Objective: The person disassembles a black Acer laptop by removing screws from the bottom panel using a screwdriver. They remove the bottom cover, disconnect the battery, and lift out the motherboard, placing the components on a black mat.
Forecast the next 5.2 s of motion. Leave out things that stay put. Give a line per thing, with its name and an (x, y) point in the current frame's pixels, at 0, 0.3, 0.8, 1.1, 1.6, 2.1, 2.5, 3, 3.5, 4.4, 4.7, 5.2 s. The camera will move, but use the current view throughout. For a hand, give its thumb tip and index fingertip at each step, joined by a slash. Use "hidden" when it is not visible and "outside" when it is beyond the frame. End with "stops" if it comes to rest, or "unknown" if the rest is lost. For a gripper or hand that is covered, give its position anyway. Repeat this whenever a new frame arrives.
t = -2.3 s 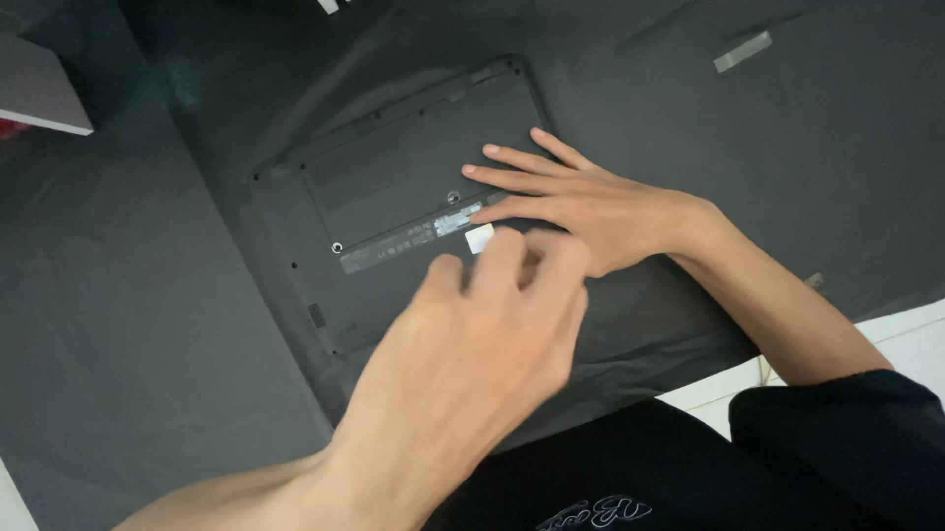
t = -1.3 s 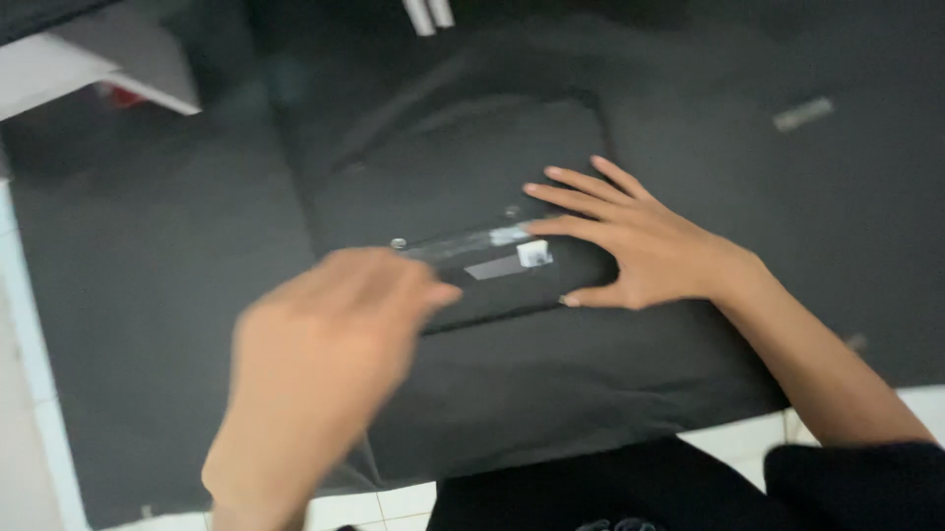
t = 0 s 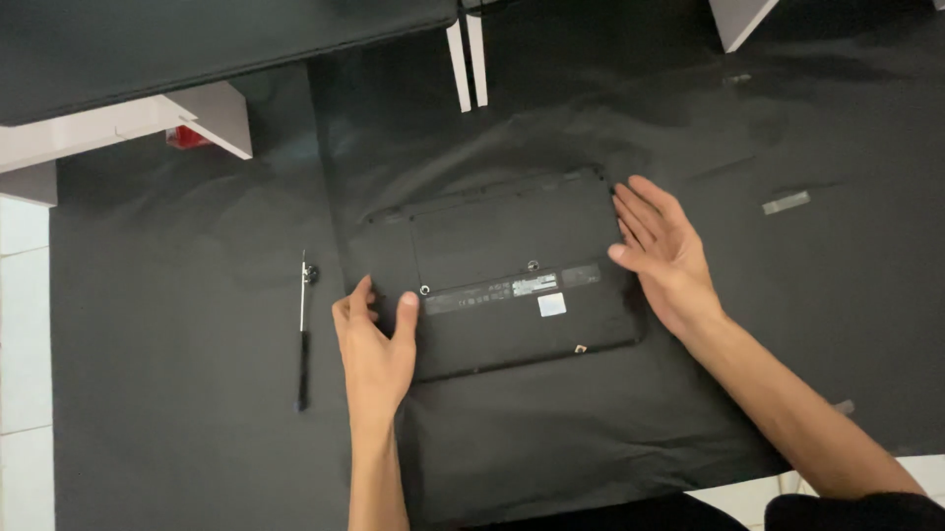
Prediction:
red Acer laptop: (505, 277) (499, 277) (520, 275) (503, 316) (505, 264) (504, 228) (481, 232) (358, 265) (171, 290) (164, 276) (169, 279) (76, 355)
left hand: (406, 296)/(365, 281) (404, 308)/(360, 278) (382, 340)/(331, 305) (397, 349)/(330, 321) (371, 331)/(358, 285) (368, 304)/(354, 271) (363, 298)/(356, 273) (238, 352)/(236, 326) (52, 365)/(69, 342) (65, 323)/(71, 318) (107, 309)/(79, 323) (26, 317)/outside
right hand: (614, 254)/(633, 180) (623, 256)/(629, 181) (686, 243)/(639, 236) (606, 314)/(581, 288) (587, 281)/(586, 218) (615, 242)/(628, 171) (599, 258)/(593, 210) (496, 276)/(483, 207) (278, 294)/(271, 246) (249, 297)/(241, 264) (245, 301)/(245, 261) (254, 314)/(212, 282)

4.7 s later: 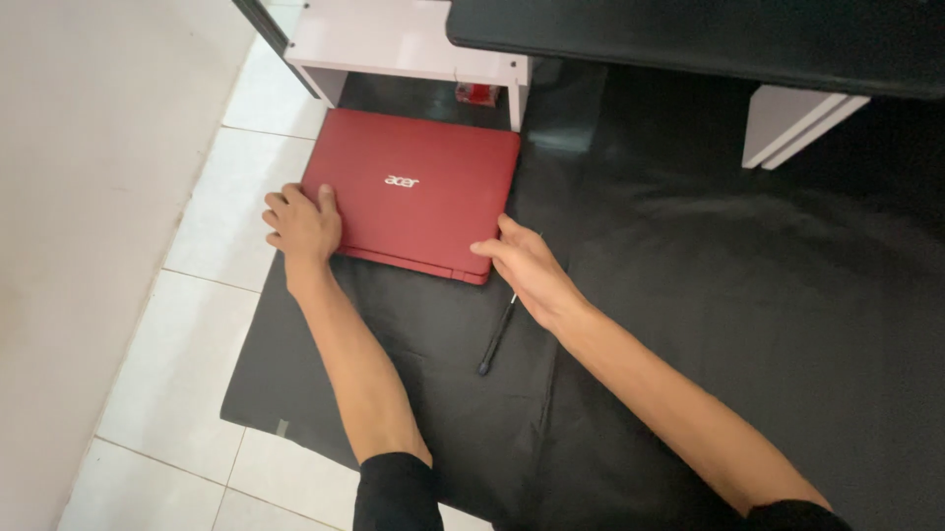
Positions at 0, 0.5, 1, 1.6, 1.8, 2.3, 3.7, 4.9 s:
red Acer laptop: (409, 192) (380, 203) stops
black Acer laptop: (694, 38) (694, 38) (694, 38) outside outside outside (456, 154) (819, 513)
left hand: (327, 188)/(298, 187) (326, 169)/(290, 132) (480, 100)/(418, 23) (472, 58)/(399, 42) (489, 65)/(419, 51) (483, 76)/(423, 53) (287, 294)/(238, 255) (513, 376)/(522, 356)
right hand: (474, 242)/(474, 209) (525, 262)/(502, 219) outside (850, 151)/(892, 97) (851, 151)/(881, 103) (846, 131)/(904, 67) (655, 187)/(645, 149) outside

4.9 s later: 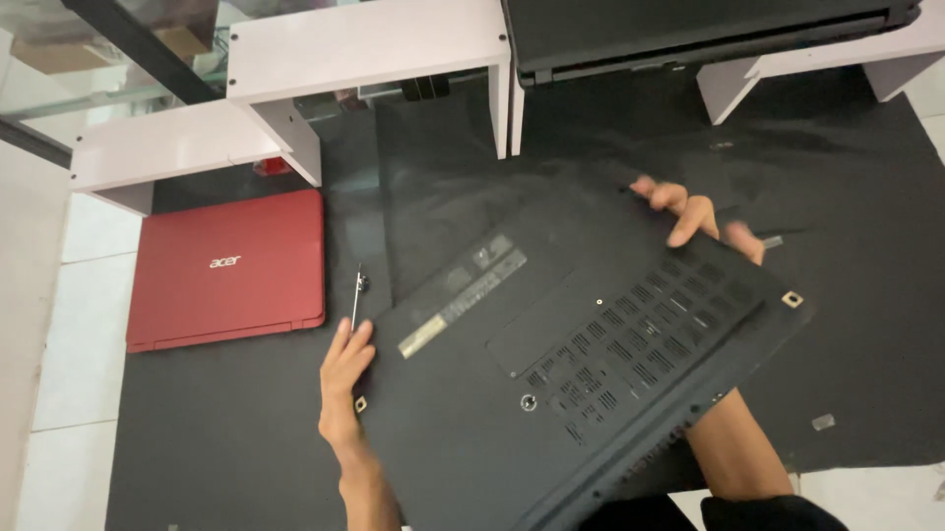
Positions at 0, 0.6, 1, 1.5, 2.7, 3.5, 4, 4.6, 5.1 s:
black Acer laptop: (569, 354) (545, 345) (541, 329) (548, 317) (552, 305) (541, 289) (543, 282) stops
black-handled screwdriver: (356, 302) (356, 302) (356, 302) (356, 302) (356, 302) (356, 302) (370, 323) (892, 144) (848, 144)
left hand: (367, 367)/(368, 346) (398, 315)/(335, 287) (366, 337)/(376, 318) (417, 313)/(410, 288) (463, 317)/(414, 290) (427, 302)/(410, 276) (354, 366)/(343, 368) (563, 262)/(555, 253) (575, 267)/(567, 267)
right hand: (744, 226)/(682, 262) (696, 314)/(660, 238) (686, 322)/(678, 261) (682, 320)/(681, 264) (662, 290)/(679, 242) (644, 285)/(653, 233) (654, 223)/(658, 190) (661, 208)/(651, 183) (664, 210)/(654, 184)

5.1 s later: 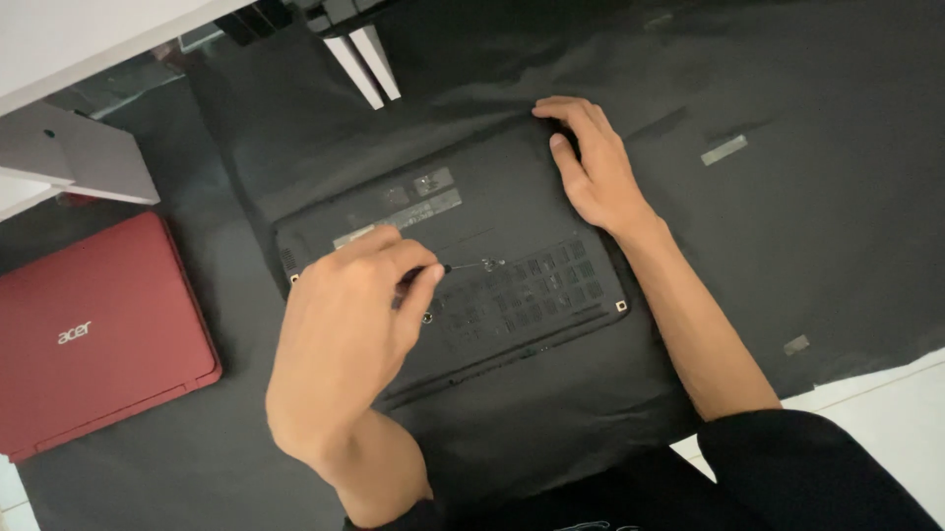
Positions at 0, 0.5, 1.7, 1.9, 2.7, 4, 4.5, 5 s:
black-handled screwdriver: (443, 268) (448, 263) (424, 221) (465, 234) hidden hidden hidden hidden
left hand: (431, 269)/(425, 268) (439, 269)/(433, 265) (439, 249)/(444, 242) (483, 210)/(473, 185) (495, 252)/(491, 206) (493, 251)/(496, 225) (478, 250)/(482, 245) (485, 239)/(487, 227)
right hand: (558, 138)/(539, 109) (528, 210)/(518, 161) (517, 275)/(498, 256) (516, 277)/(497, 255) (519, 276)/(511, 260) (527, 272)/(502, 242) (519, 279)/(492, 236) (519, 278)/(501, 250)

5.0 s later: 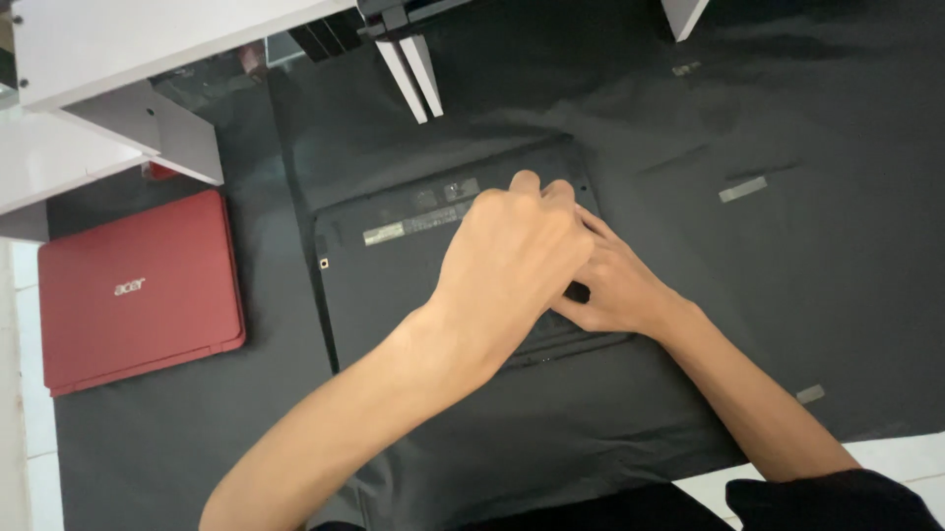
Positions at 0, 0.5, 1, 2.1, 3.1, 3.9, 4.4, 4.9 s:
black-handled screwdriver: hidden hidden hidden hidden hidden (484, 246) (479, 243) (429, 232)
small silver screw: hidden hidden hidden hidden hidden (551, 259) (543, 261) (534, 241)
left hand: (520, 249)/(524, 237) (492, 266)/(507, 240) (487, 245)/(497, 221) (483, 237)/(479, 233) (494, 253)/(499, 229) (455, 236)/(438, 234) (456, 235)/(438, 233) (406, 230)/(391, 225)
right hand: (545, 295)/(531, 265) (542, 295)/(527, 254) (542, 294)/(529, 265) (538, 294)/(524, 267) (542, 293)/(526, 266) (548, 272)/(545, 260) (550, 273)/(547, 265) (556, 254)/(543, 246)

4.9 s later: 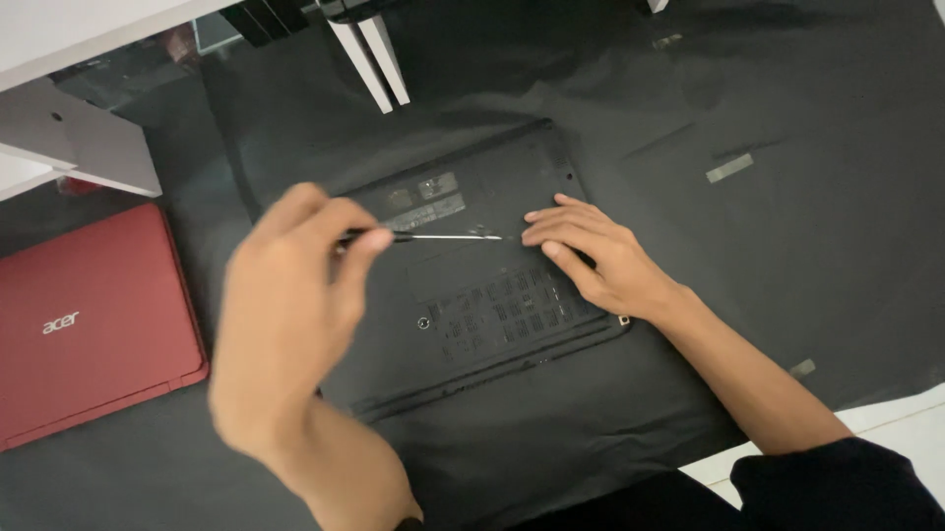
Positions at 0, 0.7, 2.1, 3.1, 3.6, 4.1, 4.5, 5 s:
black-handled screwdriver: (412, 236) (207, 281) (324, 294) (349, 274) (354, 280) (368, 259) (387, 276) hidden
small silver screw: (524, 237) hidden (315, 175) stops
left hand: (387, 236)/(370, 232) (153, 298)/(143, 297) (313, 275)/(295, 268) (375, 273)/(351, 272) (378, 282)/(359, 279) (399, 253)/(353, 267) (404, 247)/(369, 272) (398, 342)/(400, 310)
right hand: (544, 247)/(529, 240) (399, 186)/(391, 175) (447, 334)/(410, 280) (443, 335)/(410, 282) (445, 335)/(410, 281) (444, 336)/(413, 284) (444, 335)/(411, 280) (453, 325)/(421, 279)

